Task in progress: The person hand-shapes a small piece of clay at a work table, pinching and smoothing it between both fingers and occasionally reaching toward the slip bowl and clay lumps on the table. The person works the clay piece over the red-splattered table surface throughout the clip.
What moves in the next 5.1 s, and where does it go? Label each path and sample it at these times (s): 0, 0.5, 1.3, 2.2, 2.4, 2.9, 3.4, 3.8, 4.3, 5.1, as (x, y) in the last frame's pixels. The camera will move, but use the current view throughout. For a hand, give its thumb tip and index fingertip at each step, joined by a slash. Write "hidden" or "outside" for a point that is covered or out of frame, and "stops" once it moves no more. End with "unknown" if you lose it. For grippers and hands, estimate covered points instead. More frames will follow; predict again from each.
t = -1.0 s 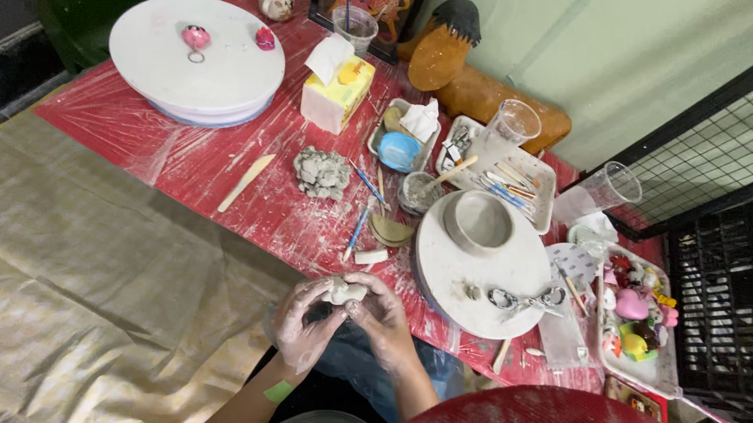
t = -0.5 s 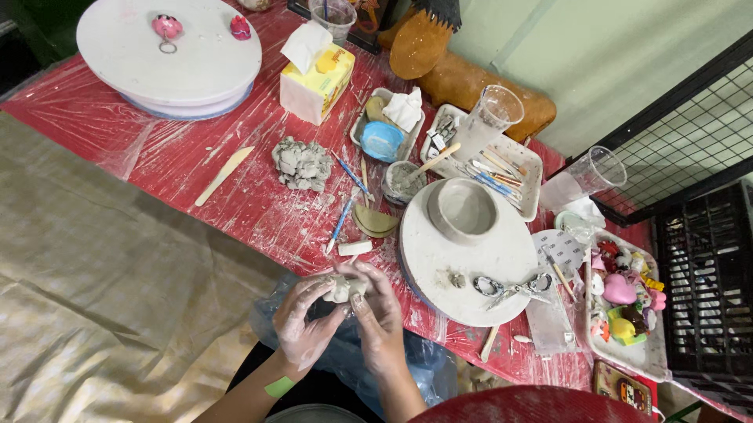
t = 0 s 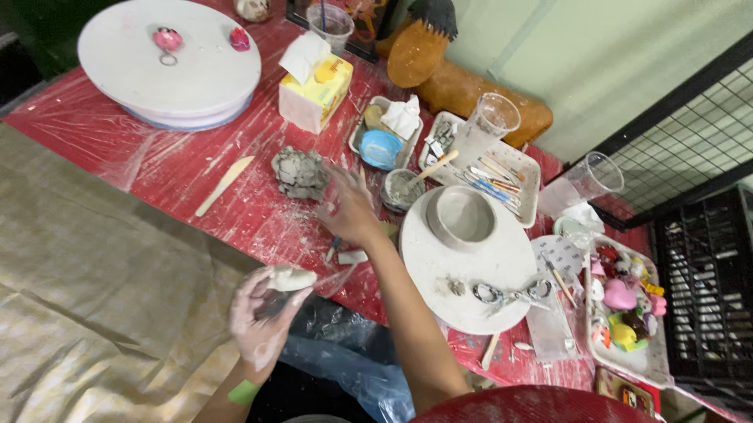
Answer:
small gray clay figure: (292, 278) (242, 260) (281, 250) (325, 208) (322, 232) (330, 274) (347, 285) (345, 289) (345, 287) (346, 278)
left hand: (304, 293)/(271, 267) (257, 274)/(217, 248) (293, 264)/(261, 236) (333, 227)/(304, 195) (334, 253)/(300, 218) (333, 289)/(310, 266) (347, 298)/(329, 277) (352, 300)/(329, 281) (347, 299)/(324, 277) (350, 304)/(329, 257)
right hand: (319, 214)/(325, 166) (295, 170)/(297, 143) (494, 89)/(507, 83) (502, 76)/(513, 62) (374, 224)/(374, 189) (338, 289)/(342, 259) (350, 297)/(361, 268) (371, 285)/(366, 269) (347, 302)/(370, 267) (363, 296)/(376, 270)

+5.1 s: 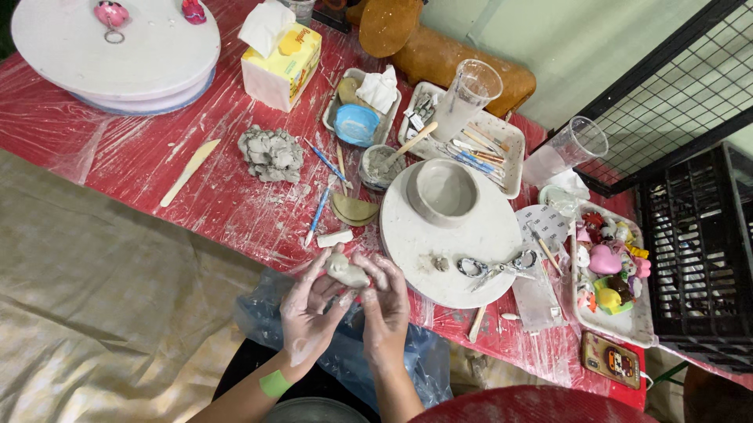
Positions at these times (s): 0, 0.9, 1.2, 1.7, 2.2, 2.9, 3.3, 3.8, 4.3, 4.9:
small gray clay figure: (346, 270) (351, 285) (350, 296) (357, 298) (359, 301) (360, 301) (363, 301) (350, 300) (360, 286) (352, 282)
left hand: (351, 296)/(327, 250) (348, 300)/(339, 272) (348, 304)/(347, 296) (351, 330)/(352, 325) (350, 328)/(354, 329) (344, 333)/(352, 329) (348, 332)/(353, 329) (353, 315)/(325, 283) (344, 304)/(331, 255) (342, 300)/(333, 267)
right hand: (365, 288)/(376, 260) (356, 294)/(376, 261) (364, 292)/(377, 259) (364, 288)/(365, 274) (364, 291)/(365, 264) (362, 298)/(371, 262) (366, 298)/(371, 259) (367, 294)/(364, 282) (382, 289)/(381, 276) (351, 308)/(362, 285)

